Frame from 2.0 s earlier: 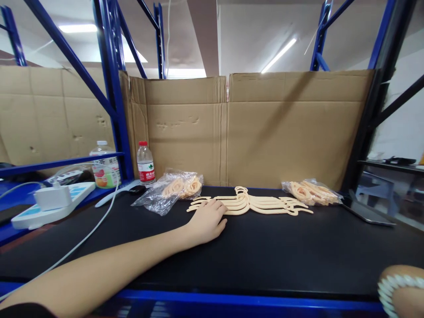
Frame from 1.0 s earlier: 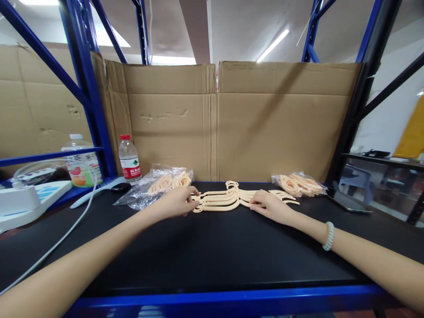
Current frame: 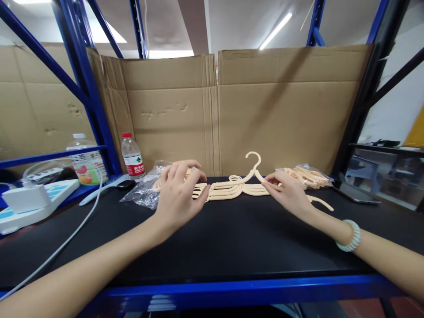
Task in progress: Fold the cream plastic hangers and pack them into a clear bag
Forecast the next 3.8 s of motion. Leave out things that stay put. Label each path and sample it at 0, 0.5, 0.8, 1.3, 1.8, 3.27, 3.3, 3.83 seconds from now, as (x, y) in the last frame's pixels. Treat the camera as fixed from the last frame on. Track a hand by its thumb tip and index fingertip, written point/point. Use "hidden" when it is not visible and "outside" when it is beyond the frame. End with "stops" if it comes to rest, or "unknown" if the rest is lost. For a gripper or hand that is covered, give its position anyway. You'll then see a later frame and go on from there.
cream folding plastic hanger: (254, 172) (250, 176) (241, 186) (230, 178) (231, 179) (240, 228) (240, 228) (240, 216)
left hand: (207, 185)/(204, 184) (216, 190)/(209, 184) (226, 211)/(228, 197) (211, 194)/(211, 191) (211, 193)/(209, 191) (233, 207)/(228, 206) (234, 207)/(228, 206) (234, 201)/(231, 196)
right hand: (265, 182)/(266, 184) (263, 187)/(263, 190) (258, 197)/(255, 196) (270, 182)/(267, 184) (280, 186)/(268, 185) (245, 209)/(236, 188) (244, 211)/(236, 188) (240, 204)/(235, 192)

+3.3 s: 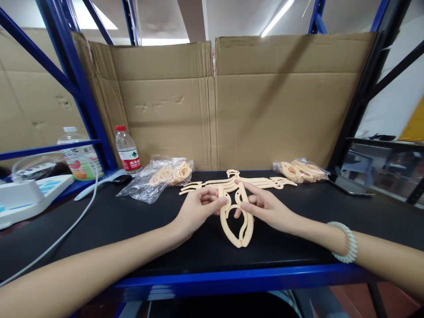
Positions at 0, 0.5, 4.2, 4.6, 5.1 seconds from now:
cream folding plastic hanger: (237, 221) (236, 209) (229, 216) stops
left hand: (230, 200)/(225, 199) (230, 195)/(228, 189) unknown
right hand: (240, 204)/(232, 182) (237, 198)/(231, 185) (275, 176)/(269, 179) (278, 186)/(278, 187) (280, 186)/(280, 186)

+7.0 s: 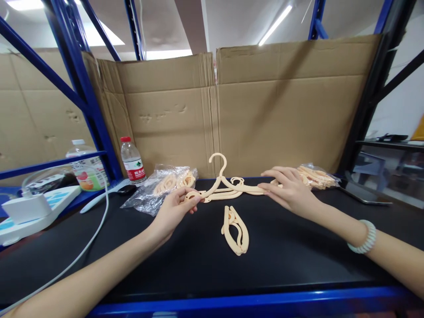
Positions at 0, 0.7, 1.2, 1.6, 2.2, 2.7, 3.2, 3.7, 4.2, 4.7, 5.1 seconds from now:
cream folding plastic hanger: (221, 178) (220, 178) (227, 184) (239, 200) (239, 199) (240, 208) (240, 216) (250, 247) (268, 223) (260, 226) (260, 226)
left hand: (205, 197)/(200, 198) (207, 199)/(202, 199) (210, 203)/(206, 203) (212, 206)/(206, 204) (233, 203)/(227, 200) (232, 211)/(227, 208) (234, 212)/(232, 207) (249, 223)/(244, 226) (228, 216)/(233, 210) (241, 256)/(247, 236) (241, 255)/(249, 239)
right hand: (268, 190)/(261, 189) (279, 183)/(263, 177) (266, 186)/(261, 180) (271, 179)/(264, 184) (247, 193)/(240, 191) (247, 208)/(247, 207) (242, 217)/(246, 217) (242, 211)/(236, 198) (256, 202)/(254, 197) (255, 207)/(252, 203) (263, 254)/(251, 230)

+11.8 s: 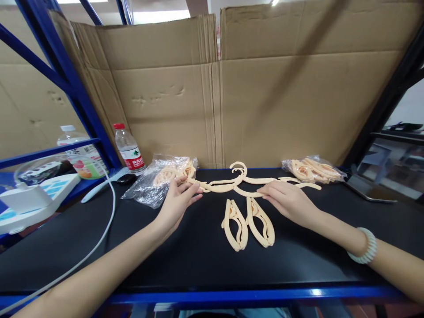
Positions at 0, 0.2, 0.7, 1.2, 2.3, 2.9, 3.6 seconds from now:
cream folding plastic hanger: (236, 186) (234, 193) (237, 185) (240, 186) (247, 204) (250, 215) (212, 217)
left hand: (200, 183)/(189, 178) (200, 183)/(182, 182) (207, 189)/(202, 180) (207, 187)/(205, 182) (234, 192)/(230, 181) (238, 198)/(236, 185) (217, 197)/(213, 201)
right hand: (266, 196)/(259, 195) (267, 199)/(257, 198) (273, 188)/(264, 186) (277, 181)/(271, 182) (247, 197)/(241, 194) (247, 206)/(240, 204) (262, 185)/(252, 193)

